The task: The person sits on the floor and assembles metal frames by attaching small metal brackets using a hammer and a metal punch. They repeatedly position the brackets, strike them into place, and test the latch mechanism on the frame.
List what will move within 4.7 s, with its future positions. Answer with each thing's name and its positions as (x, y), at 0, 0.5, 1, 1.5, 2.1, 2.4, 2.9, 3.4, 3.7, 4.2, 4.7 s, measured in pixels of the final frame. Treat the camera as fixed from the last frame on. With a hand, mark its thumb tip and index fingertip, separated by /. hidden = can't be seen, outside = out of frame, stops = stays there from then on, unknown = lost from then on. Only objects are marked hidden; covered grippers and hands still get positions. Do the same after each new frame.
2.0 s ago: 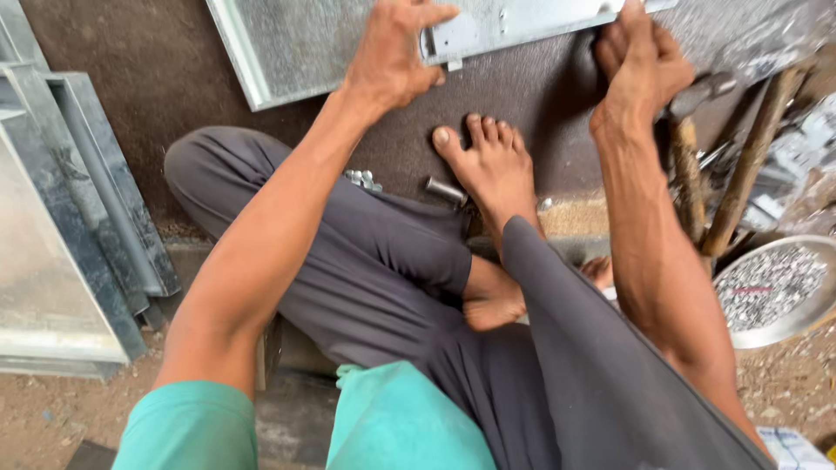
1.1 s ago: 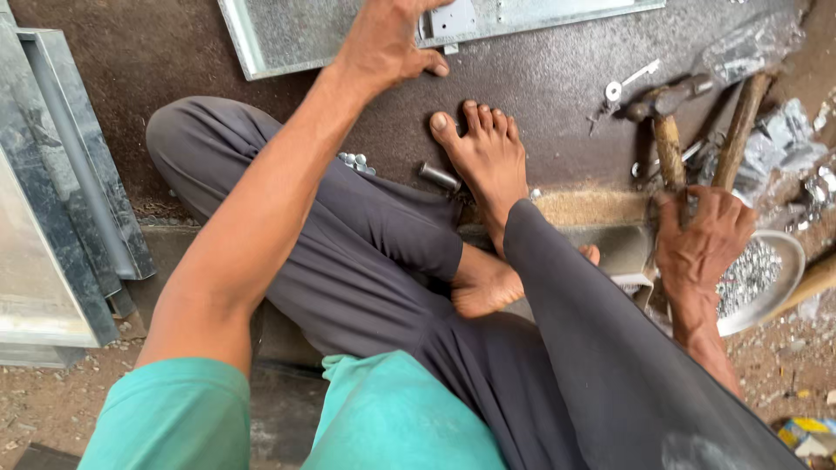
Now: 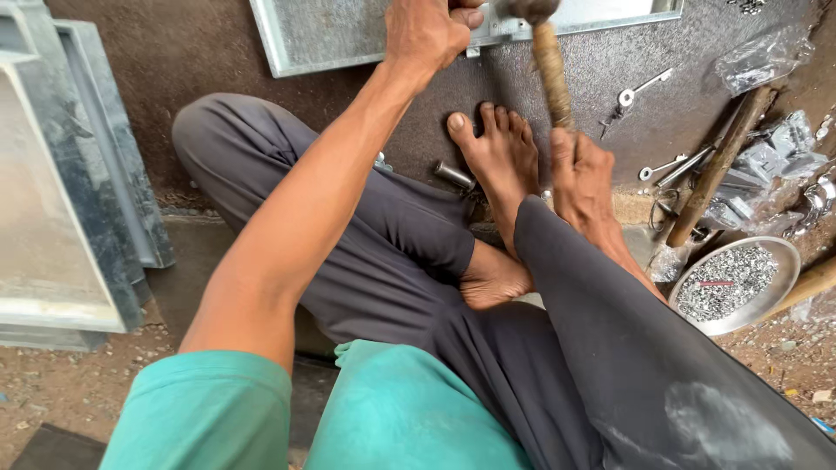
galvanized metal tray frame with latch: (457, 16) (457, 16) (457, 16) (457, 16) (457, 16) (457, 16) (457, 16) outside outside (468, 22) (448, 32)
ball-peen hammer with wooden handle: (551, 72) (564, 68) (621, 121) (610, 146) (826, 231) (717, 78) (661, 196) (599, 165) stops
cylindrical steel punch: (455, 175) (455, 175) (455, 175) (505, 14) (518, 26) (505, 20) (461, 60) (459, 186) stops
left hand: (470, 25)/(467, 27) (479, 27)/(466, 24) (472, 91)/(477, 77) (496, 31)/(513, 3) (500, 17)/(517, 0) (506, 24)/(518, 2) (461, 58)/(468, 35) (457, 75)/(465, 10) (454, 75)/(458, 16) (440, 55)/(450, 33) (440, 87)/(449, 59)
right hand: (462, 132)/(489, 121) (468, 137)/(474, 125) (487, 122)/(503, 118) (467, 136)/(487, 110) (487, 125)/(488, 105) (483, 131)/(486, 114) (571, 221)/(580, 215) (730, 38)/(742, 43) (599, 91)/(585, 92) (634, 33)/(620, 45) (655, 39)/(641, 56)

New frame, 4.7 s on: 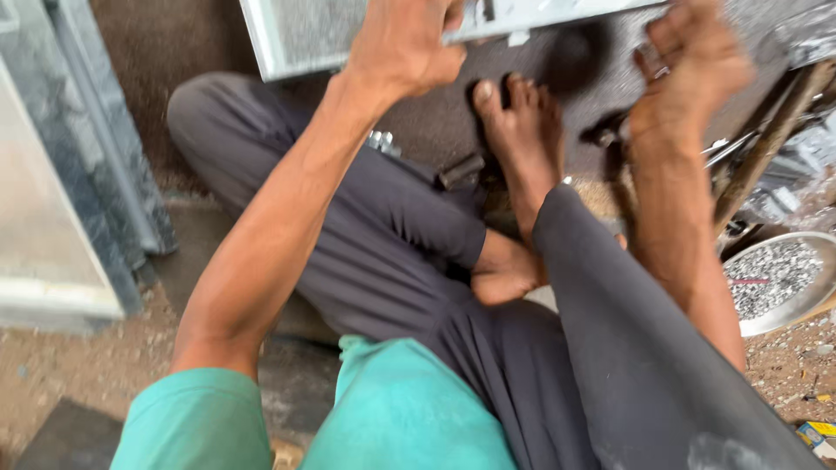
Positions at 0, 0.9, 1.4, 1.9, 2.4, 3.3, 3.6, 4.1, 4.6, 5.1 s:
galvanized metal tray frame with latch: (438, 13) (458, 31) (463, 30) (463, 30) (463, 30) (463, 30) (463, 30) (463, 30) outside outside
ball-peen hammer with wooden handle: (619, 176) (619, 176) (619, 176) (631, 233) (655, 147) (571, 115) outside (552, 131) outside outside
cylindrical steel punch: (461, 171) (461, 171) (455, 173) (380, 59) (481, 39) (473, 24) (483, 7) outside (504, 142) hidden
long silver key: (681, 75) (681, 75) (681, 75) (681, 75) (681, 75) (681, 75) (681, 75) (681, 75) (681, 75) (794, 20)
left hand: (440, 63)/(451, 30) (445, 72)/(462, 28) (465, 173)/(451, 139) (369, 81)/(389, 48) (450, 34)/(479, 8) (447, 23)/outside (450, 13)/outside (448, 0)/outside (480, 92)/(480, 44) unknown
right hand: (690, 8)/(671, 28) (478, 96)/(503, 88) (481, 96)/(511, 73) (625, 231)/(638, 205) (631, 201)/(620, 198) (605, 160)/(609, 181) (638, 172)/(629, 170) (607, 146)/(605, 148) (545, 113)/(554, 97) (776, 48)/(758, 48)

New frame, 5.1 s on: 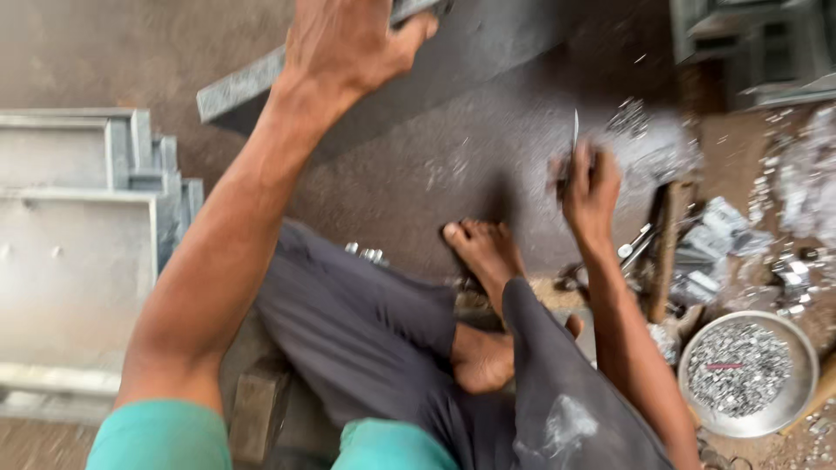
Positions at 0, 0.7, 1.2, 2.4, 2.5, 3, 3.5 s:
galvanized metal tray frame with latch: (386, 92) (427, 38) (447, 47) (544, 70) (536, 66) (518, 62) (517, 54)
long silver key: (575, 137) (483, 56) (498, 74) (530, 154) (544, 139) (550, 75) hidden
right hand: (575, 152)/(571, 155) (501, 72)/(502, 68) (509, 73)/(491, 80) (519, 161)/(512, 152) (530, 150)/(538, 129) (543, 97)/(549, 105) (565, 63)/(566, 69)

